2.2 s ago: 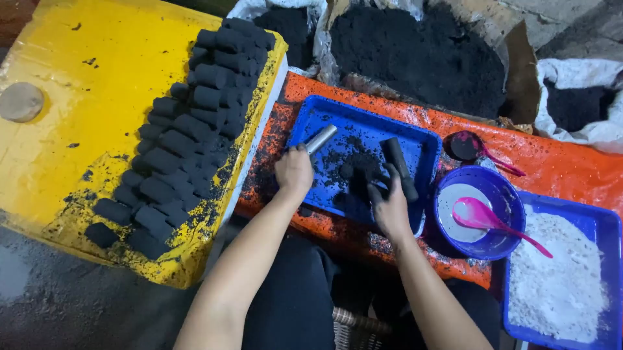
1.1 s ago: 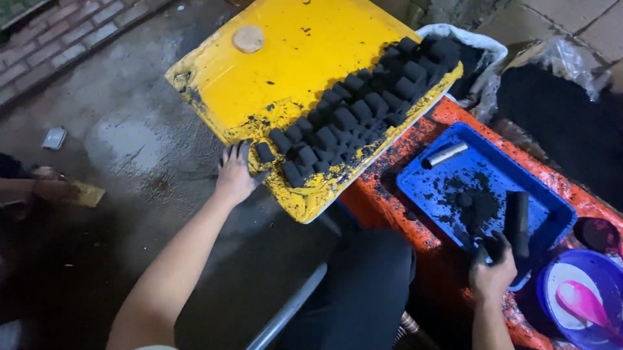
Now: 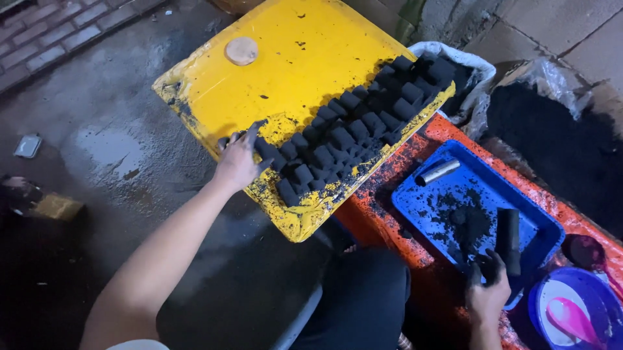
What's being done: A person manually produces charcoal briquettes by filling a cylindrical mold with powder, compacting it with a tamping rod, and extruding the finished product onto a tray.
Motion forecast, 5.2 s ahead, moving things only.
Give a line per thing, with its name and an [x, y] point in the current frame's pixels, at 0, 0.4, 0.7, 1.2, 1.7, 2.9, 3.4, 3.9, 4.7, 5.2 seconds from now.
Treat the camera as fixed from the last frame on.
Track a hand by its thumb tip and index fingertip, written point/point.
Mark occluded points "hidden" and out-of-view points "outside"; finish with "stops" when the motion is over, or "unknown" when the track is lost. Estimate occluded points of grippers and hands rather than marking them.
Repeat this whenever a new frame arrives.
cylindrical charcoal briquette: [264, 149] [318, 108] [336, 108] [340, 109] [342, 99] stops
small heap of charcoal powder: [468, 222] [468, 222] [468, 222] [468, 222] [468, 222] [473, 217] [480, 214] [474, 209] [482, 214] [476, 204]
left hand: [275, 161]/[261, 121] [327, 111]/[312, 75] [334, 109]/[330, 74] [343, 106]/[336, 81] [343, 92]/[323, 77] [449, 219]/[453, 213] [447, 226]/[472, 200] [455, 221]/[473, 198] [453, 245]/[464, 191] [448, 237]/[460, 190]
right hand: [476, 266]/[488, 250] [478, 264]/[491, 247] [479, 263]/[492, 248] [480, 264]/[493, 247] [481, 263]/[494, 247] [477, 242]/[476, 216] [481, 223]/[483, 218] [468, 230]/[467, 204] [471, 238]/[500, 218] [461, 229]/[482, 196]

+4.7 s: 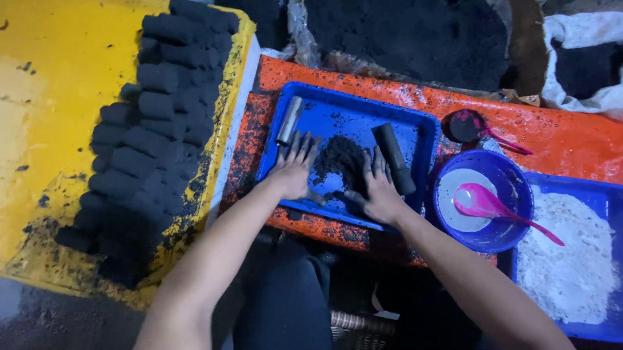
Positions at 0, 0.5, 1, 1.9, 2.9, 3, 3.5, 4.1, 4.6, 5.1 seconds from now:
small heap of charcoal powder: [341, 158] [332, 150] [325, 160] [330, 162] [334, 156] [331, 154] [335, 157] [340, 158] stops
left hand: [331, 209]/[318, 139] [324, 201]/[315, 139] [331, 194]/[313, 139] [333, 198]/[320, 141] [328, 194]/[325, 144] [332, 189]/[326, 145] [328, 168]/[333, 142] [328, 191]/[328, 139] [333, 167]/[339, 137] [335, 191]/[342, 138]
right hand: [343, 192]/[363, 150] [332, 185]/[336, 135] [337, 168]/[319, 145] [336, 172]/[326, 149] [331, 149]/[345, 132] [328, 149]/[333, 135] [347, 179]/[335, 147] [349, 165]/[352, 137] [351, 166]/[339, 145] [340, 155]/[342, 138]

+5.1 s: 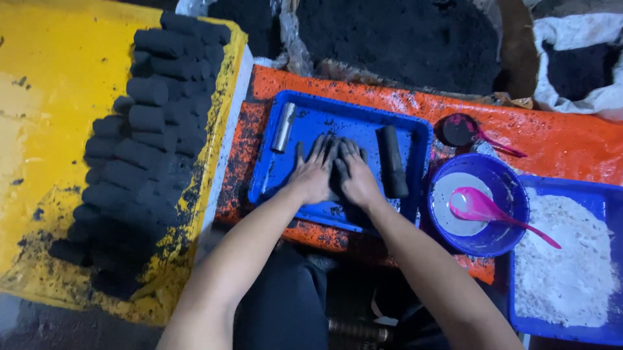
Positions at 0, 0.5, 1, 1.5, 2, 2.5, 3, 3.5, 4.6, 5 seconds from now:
small heap of charcoal powder: [336, 165] [330, 162] [319, 166] [322, 164] [321, 156] [323, 164] [324, 161] [324, 162] [322, 165] [333, 163]
left hand: [331, 197]/[337, 144] [315, 211]/[318, 149] [313, 196]/[306, 166] [310, 180]/[314, 168] [305, 185]/[314, 168] [311, 194]/[308, 175] [310, 203]/[307, 189] [308, 201]/[304, 187] [307, 180]/[309, 162] [329, 199]/[320, 145]
right hand: [336, 160]/[337, 144] [326, 207]/[335, 160] [304, 188]/[318, 140] [324, 170]/[322, 153] [311, 162]/[319, 134] [320, 183]/[318, 157] [332, 169]/[322, 152] [342, 164]/[330, 149] [345, 171]/[321, 151] [347, 161]/[352, 138]

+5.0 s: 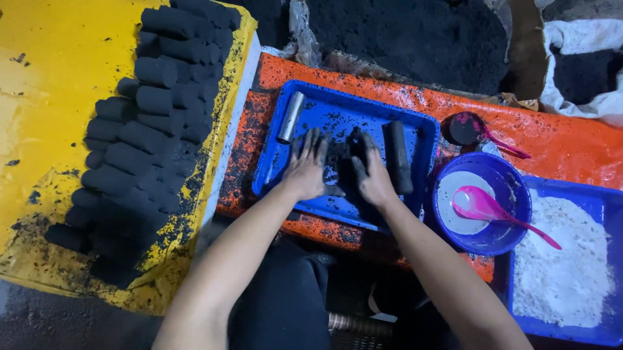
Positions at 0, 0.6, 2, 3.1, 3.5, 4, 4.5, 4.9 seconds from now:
left hand: [334, 193]/[327, 138] [332, 157]/[326, 118] [351, 189]/[345, 137] [330, 168]/[338, 155] [344, 180]/[332, 136] [344, 193]/[337, 134] [331, 195]/[328, 140] [325, 178]/[331, 132]
right hand: [354, 156]/[360, 133] [361, 155]/[365, 131] [348, 140]/[347, 131] [357, 168]/[349, 155] [365, 170]/[365, 163] [341, 149]/[338, 145] [325, 170]/[334, 146] [333, 183]/[332, 155]

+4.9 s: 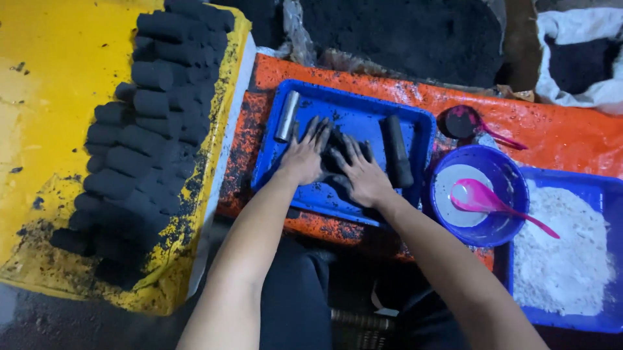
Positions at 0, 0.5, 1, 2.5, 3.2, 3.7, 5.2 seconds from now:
metal cylindrical mold tube: [286, 116] [286, 116] [286, 116] [286, 90] [380, 146] [400, 135] [400, 150]
dark tamping rod: [397, 151] [397, 151] [397, 151] [288, 140] [282, 148] stops
small heap of charcoal powder: [332, 152] [336, 152] [339, 151] [345, 149] stops
left hand: [322, 173]/[328, 127] [320, 181]/[315, 142] [317, 178]/[320, 151] [286, 113]/[278, 86] [346, 150]/[357, 144] [366, 147]/[371, 143] [341, 154]/[332, 139]
right hand: [330, 177]/[329, 150] [381, 205]/[379, 170] [354, 182]/[363, 147] [283, 161]/[290, 154] [407, 143]/[406, 138] [429, 126]/[429, 121] [387, 159]/[401, 137]

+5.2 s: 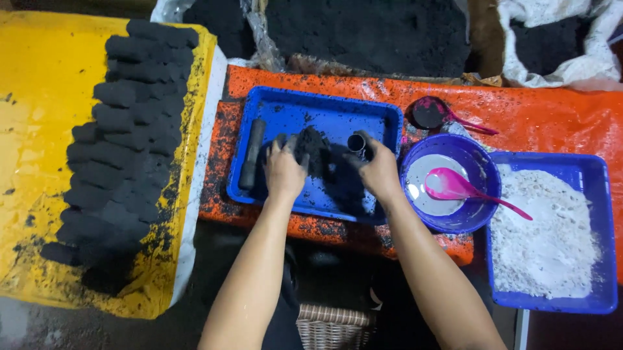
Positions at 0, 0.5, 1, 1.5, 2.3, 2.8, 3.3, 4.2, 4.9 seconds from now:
metal cylindrical mold tube: [357, 147] [358, 143] [361, 144] [361, 145] [363, 145] [364, 144] [371, 146] [372, 146] [367, 144]
small heap of charcoal powder: [311, 149] [311, 144] [311, 145] [312, 147] [314, 146] [334, 164] [334, 164] [334, 164] [317, 144]
left hand: [305, 155]/[296, 142] [306, 158]/[307, 148] [303, 154]/[305, 150] [302, 152]/[305, 147] [309, 156]/[314, 149] [333, 138]/[337, 132] [357, 139]/[360, 137] [367, 130]/[371, 124] [309, 160]/[313, 157]

